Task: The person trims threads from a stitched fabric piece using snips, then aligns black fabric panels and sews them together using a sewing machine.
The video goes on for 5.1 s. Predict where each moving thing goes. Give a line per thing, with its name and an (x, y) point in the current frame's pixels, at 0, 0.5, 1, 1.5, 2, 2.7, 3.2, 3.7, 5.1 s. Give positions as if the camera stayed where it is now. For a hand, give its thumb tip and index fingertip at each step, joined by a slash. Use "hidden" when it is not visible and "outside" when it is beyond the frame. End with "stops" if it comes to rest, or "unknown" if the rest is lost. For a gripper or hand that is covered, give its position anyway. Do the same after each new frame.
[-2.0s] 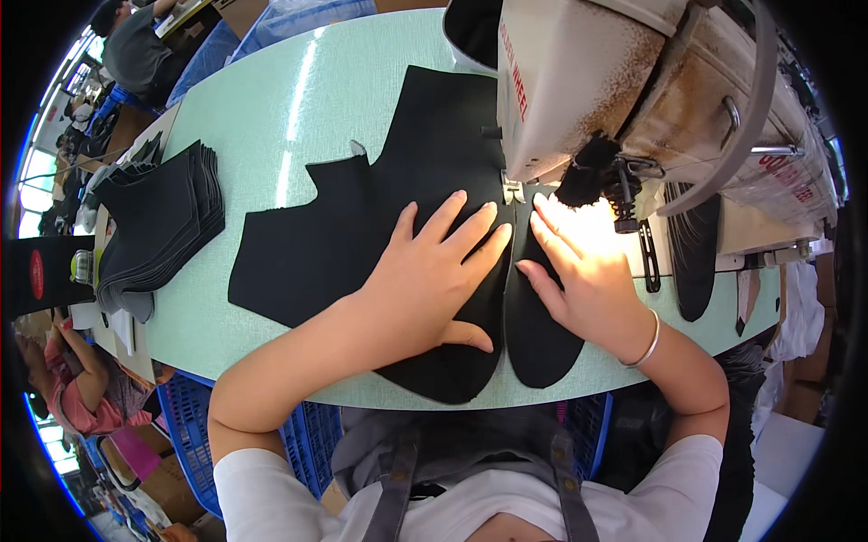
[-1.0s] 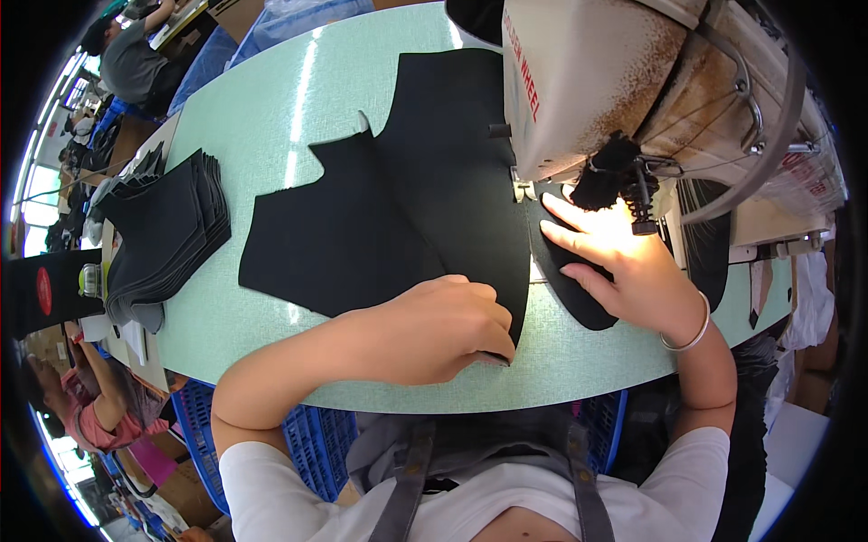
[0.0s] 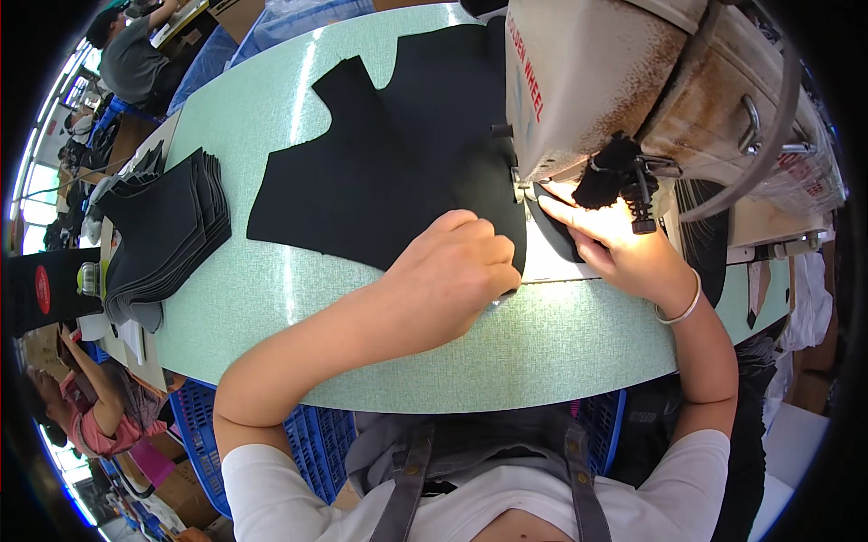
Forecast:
large black fabric panel: (400, 160) (404, 133) (397, 124) (400, 123) (400, 145) (405, 136) (408, 140) (410, 134) (419, 169)
black oval sole piece: (555, 228) (547, 212) (543, 199) stops
left hand: (477, 295)/(502, 290) (484, 255)/(509, 245) (490, 228)/(512, 216) (485, 227)/(508, 217) (496, 234)/(512, 222) (487, 222)/(505, 209) (477, 239)/(516, 227) (489, 221)/(498, 206) (484, 255)/(512, 229)
right hand: (578, 238)/(544, 204) (573, 236)/(554, 217) (573, 221)/(548, 198) (582, 229)/(553, 212) (580, 235)/(549, 212) (583, 227)/(567, 207) (599, 224)/(573, 194) (579, 215)/(568, 196) (565, 246)/(549, 223)

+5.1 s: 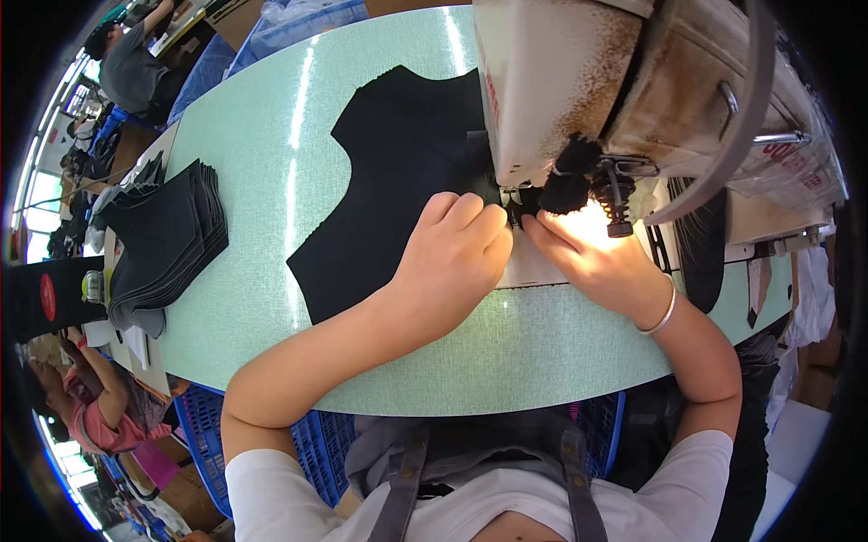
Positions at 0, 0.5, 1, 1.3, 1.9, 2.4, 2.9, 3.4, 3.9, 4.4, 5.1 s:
large black fabric panel: (403, 176) (407, 177) (398, 212) (398, 212) (398, 212) (407, 204) (428, 183) (439, 178) (444, 173) (449, 174) (445, 242)
black oval sole piece: (532, 201) (535, 200) (540, 197) (553, 197) (553, 197) (553, 197) (547, 213) (552, 214) (549, 225) (544, 236) (587, 215)
black thread snips: (658, 247) (658, 247) (658, 247) (658, 247) (658, 247) (658, 247) (658, 247) (658, 247) (658, 247) (658, 247) (662, 226)
left hand: (475, 258)/(503, 232) (488, 270)/(509, 236) outside outside outside (320, 308)/(382, 249) (414, 269)/(420, 265) (458, 268)/(478, 249) (475, 262)/(498, 232) (484, 269)/(507, 240) (387, 158)/(413, 115)
right hand: (557, 248)/(540, 225) (551, 247)/(535, 227) (565, 256)/(551, 238) (623, 225)/(616, 210) (608, 180)/(613, 170) (609, 177)/(597, 159) (602, 201)/(579, 203) (591, 222)/(565, 215) (577, 235)/(540, 223) (564, 248)/(537, 227) (644, 255)/(653, 246)

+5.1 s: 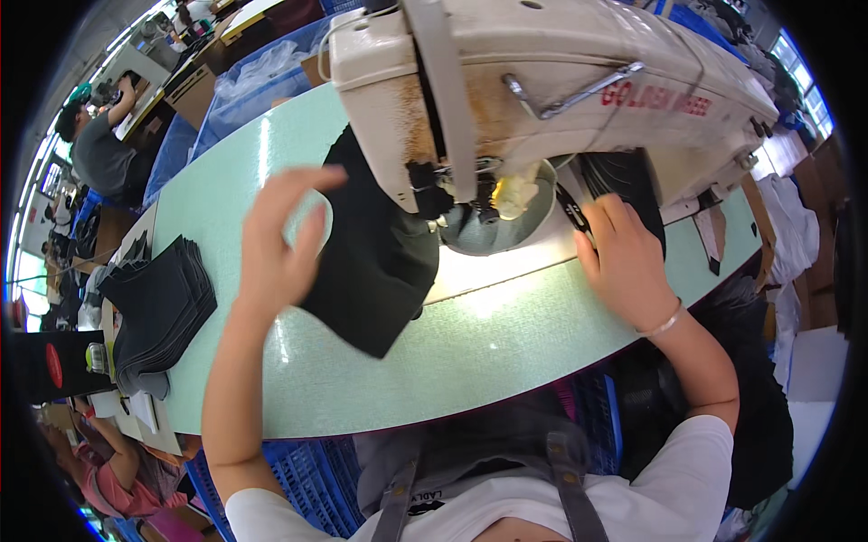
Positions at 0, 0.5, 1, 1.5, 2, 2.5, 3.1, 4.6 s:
black thread snips: (572, 210) (603, 204) (602, 193) (589, 202) (556, 215) stops
grey and black stitched bootie: hidden hidden hidden hidden (229, 98) (291, 362) (305, 356) (325, 414)
left hand: (324, 214)/(338, 175) (386, 59)/(406, 45) (352, 105)/(371, 90) (340, 115)/(355, 102) (225, 147)/(239, 143) (262, 390)/(236, 359) (368, 416)/(359, 389) (348, 367)/(350, 322)
right hand: (575, 243)/(580, 232) (604, 227)/(613, 211) (596, 206)/(606, 208) (594, 227)/(597, 214) (564, 295)/(549, 257) (406, 320)/(362, 314) (375, 305)/(327, 297) (407, 478)/(386, 474)

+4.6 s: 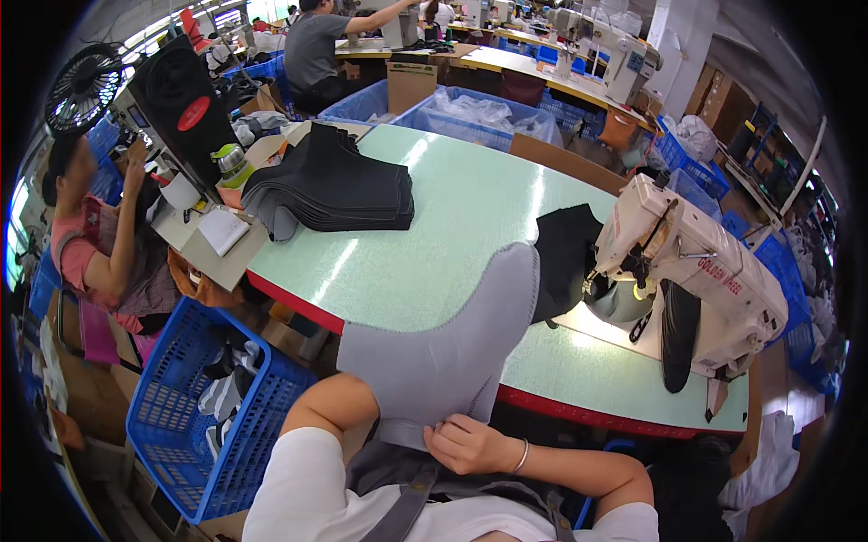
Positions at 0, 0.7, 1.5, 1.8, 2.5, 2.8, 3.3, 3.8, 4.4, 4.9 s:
black oval sole piece: (617, 304) (617, 304) (617, 304) (617, 304) (597, 303) (596, 310) (592, 319) (592, 309) (595, 296) (593, 298)
grey and black stitched bootie: (441, 352) (480, 411) (792, 378) hidden hidden hidden hidden hidden hidden hidden
left hand: (507, 324)/(519, 303) (515, 413)/(528, 415) (471, 348)/(510, 334) (466, 321)/(514, 301) (526, 309)/(546, 306) (540, 307)/(553, 302) (542, 325)/(567, 314) (550, 318)/(572, 307) (550, 324)/(571, 313) (544, 331)/(570, 316)
right hand: (441, 447)/(431, 433) (555, 398)/(578, 411) (795, 442)/(797, 447) (686, 382)/(688, 362) (615, 331)/(597, 319) (607, 328)/(597, 308) (598, 343)/(586, 317) (596, 325)/(588, 304) (596, 323)/(593, 301) (590, 332)/(591, 315)

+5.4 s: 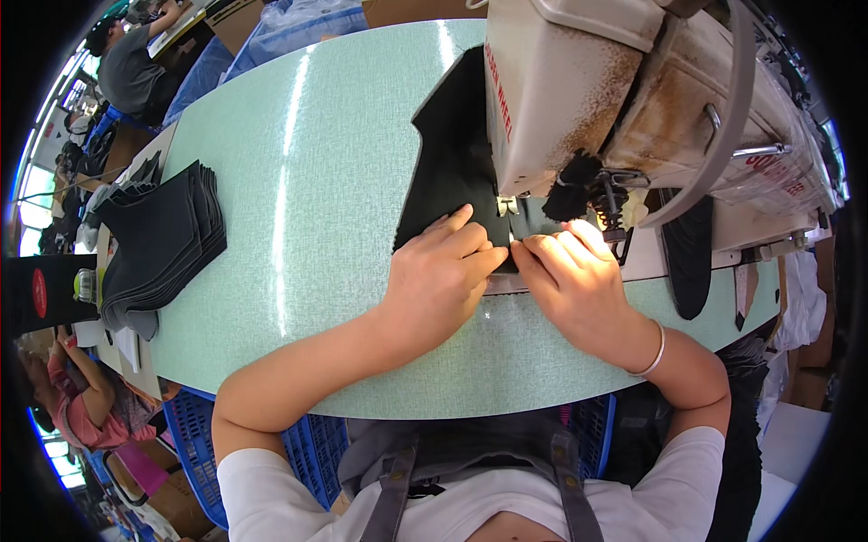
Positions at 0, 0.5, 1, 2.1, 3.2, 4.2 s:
large black fabric panel: (448, 163) (443, 139) (437, 139) (457, 155) (454, 135) (455, 139)
left hand: (473, 274)/(499, 250) (486, 247)/(496, 235) (488, 249)/(493, 231) (479, 237)/(492, 224) (440, 238)/(441, 233) (450, 247)/(464, 240)
right hand: (533, 278)/(527, 248) (535, 260)/(524, 233) (577, 243)/(570, 223) (542, 262)/(521, 235) (558, 238)/(535, 217) (557, 241)/(530, 217)

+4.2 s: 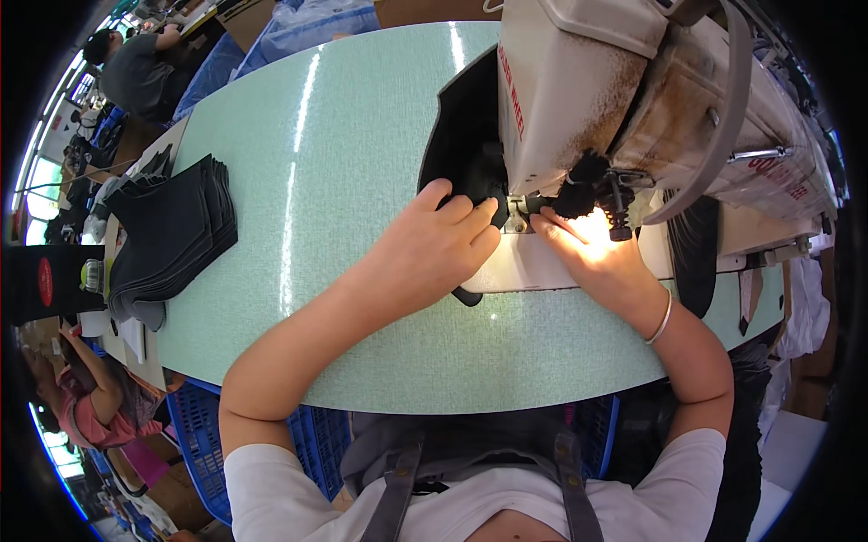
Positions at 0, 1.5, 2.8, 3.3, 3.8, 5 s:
large black fabric panel: (467, 138) (481, 162) (481, 151) (479, 131) stops
black oval sole piece: (540, 205) (547, 228) (530, 212) hidden hidden hidden
large black fabric panel: (164, 224) (164, 224) (164, 224) (164, 224) (164, 224) (221, 310)
left hand: (459, 245)/(473, 238) (447, 258)/(482, 253) (476, 244)/(501, 226) (475, 227)/(495, 205) (287, 207)/(286, 181) (322, 273)/(321, 260)
right hand: (565, 242)/(539, 217) (587, 256)/(553, 237) (561, 253)/(543, 225) (564, 233)/(536, 198) (671, 187)/(677, 180) (664, 133)/(673, 107)

